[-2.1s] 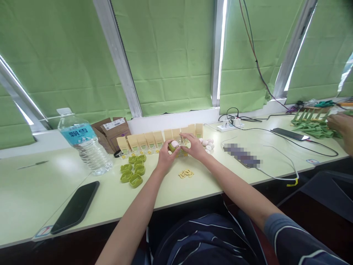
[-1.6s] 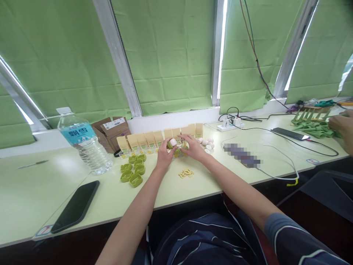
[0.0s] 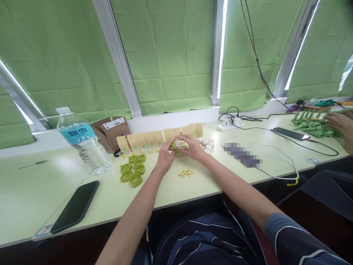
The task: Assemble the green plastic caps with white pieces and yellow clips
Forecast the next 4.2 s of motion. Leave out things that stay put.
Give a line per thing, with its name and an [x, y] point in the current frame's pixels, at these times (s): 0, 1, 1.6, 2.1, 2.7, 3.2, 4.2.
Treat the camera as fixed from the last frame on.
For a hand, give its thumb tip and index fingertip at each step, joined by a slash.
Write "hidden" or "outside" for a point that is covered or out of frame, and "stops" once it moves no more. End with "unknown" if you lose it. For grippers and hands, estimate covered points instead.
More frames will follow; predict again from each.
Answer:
small clear plastic cover: [181, 144] [180, 143] [180, 143] [181, 142] [188, 137] [184, 142] [182, 148]
left hand: [175, 150]/[176, 138] [175, 150]/[176, 138] [175, 149]/[175, 139] [174, 149]/[175, 139] [175, 147]/[169, 139] [177, 150]/[175, 143] [173, 149]/[171, 143]
right hand: [182, 148]/[175, 137] [179, 148]/[178, 135] [179, 149]/[178, 137] [181, 144]/[180, 136] [186, 138]/[186, 132] [181, 144]/[183, 140] [178, 154]/[175, 144]

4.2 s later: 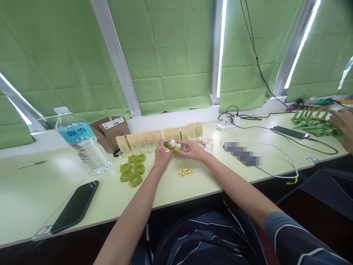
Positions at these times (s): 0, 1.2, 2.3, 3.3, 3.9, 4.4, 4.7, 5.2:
green cap with white insert: [171, 145] [174, 144] [178, 147] [177, 148] [178, 148] [178, 147] [178, 145] [179, 144]
small clear plastic cover: [182, 147] [184, 140] [183, 146] hidden hidden hidden hidden hidden
left hand: [173, 148]/[170, 142] [176, 148]/[173, 141] [177, 152]/[178, 143] [179, 153]/[179, 145] [183, 154]/[179, 145] [178, 151]/[181, 141] [176, 150]/[180, 140] [181, 150]/[176, 142]
right hand: [178, 153]/[175, 143] [180, 143]/[183, 138] [184, 138]/[185, 142] [180, 141]/[181, 144] [179, 143]/[179, 144] [179, 145]/[178, 143] [179, 145]/[177, 142] [179, 144]/[181, 140]

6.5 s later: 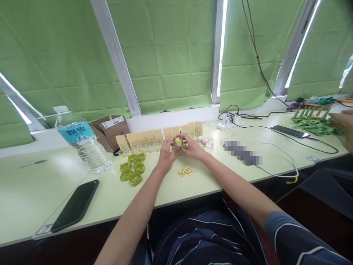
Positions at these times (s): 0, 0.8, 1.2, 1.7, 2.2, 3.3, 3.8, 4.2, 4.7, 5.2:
green cap with white insert: [178, 142] [177, 142] [179, 142] [179, 141] [178, 141] [188, 137] [191, 141] [193, 144] [193, 147] [192, 148]
small clear plastic cover: [178, 145] [177, 146] [179, 145] [179, 144] [178, 144] [188, 140] [191, 144] [193, 147] [193, 150] [192, 151]
left hand: [177, 148]/[177, 138] [174, 149]/[176, 138] [177, 148]/[177, 137] [175, 148]/[176, 137] [174, 148]/[176, 138] [175, 146]/[175, 139] [177, 151]/[175, 144] stops
right hand: [181, 149]/[176, 137] [177, 155]/[175, 138] [179, 150]/[177, 137] [180, 146]/[176, 137] [177, 149]/[176, 137] [187, 141]/[186, 130] [193, 146]/[189, 140] [194, 148]/[190, 143] [194, 152]/[191, 146] [193, 153]/[190, 147]

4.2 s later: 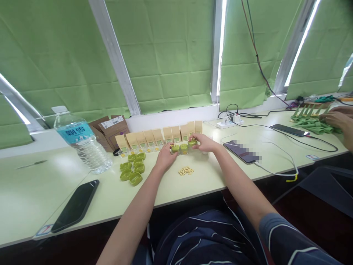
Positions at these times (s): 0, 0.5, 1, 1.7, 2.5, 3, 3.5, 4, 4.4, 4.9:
empty green plastic cap: [141, 156] [141, 156] [141, 156] [141, 156] hidden hidden [168, 139] [177, 140] [181, 142] [176, 143]
small yellow clip: hidden hidden hidden hidden [183, 161] [179, 154] [180, 144] hidden hidden hidden
left hand: [178, 152]/[175, 145] [177, 154]/[175, 146] [176, 153]/[174, 147] [175, 148]/[173, 144] [146, 152]/[146, 149] [146, 149]/[149, 144] [168, 142]/[169, 136] [178, 147]/[182, 143] [182, 149]/[186, 145] [177, 148]/[177, 138]
right hand: [193, 148]/[190, 142] [194, 151]/[191, 145] [192, 152]/[190, 146] [184, 170]/[186, 165] [185, 166]/[187, 164] [179, 157]/[181, 156] [180, 146]/[182, 142] [181, 140]/[182, 144] [183, 142]/[186, 148] [182, 140]/[178, 143]

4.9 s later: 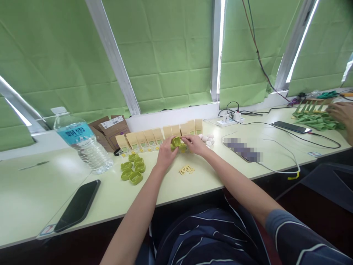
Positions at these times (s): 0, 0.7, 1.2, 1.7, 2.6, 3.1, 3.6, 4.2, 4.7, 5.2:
left hand: [178, 147]/[177, 137] [176, 149]/[175, 139] [177, 149]/[176, 139] [178, 151]/[180, 141] [181, 152]/[182, 142] [180, 150]/[181, 141] [178, 149]/[179, 140] [178, 150]/[180, 140] stops
right hand: [182, 139]/[179, 142] [180, 144]/[180, 143] stops

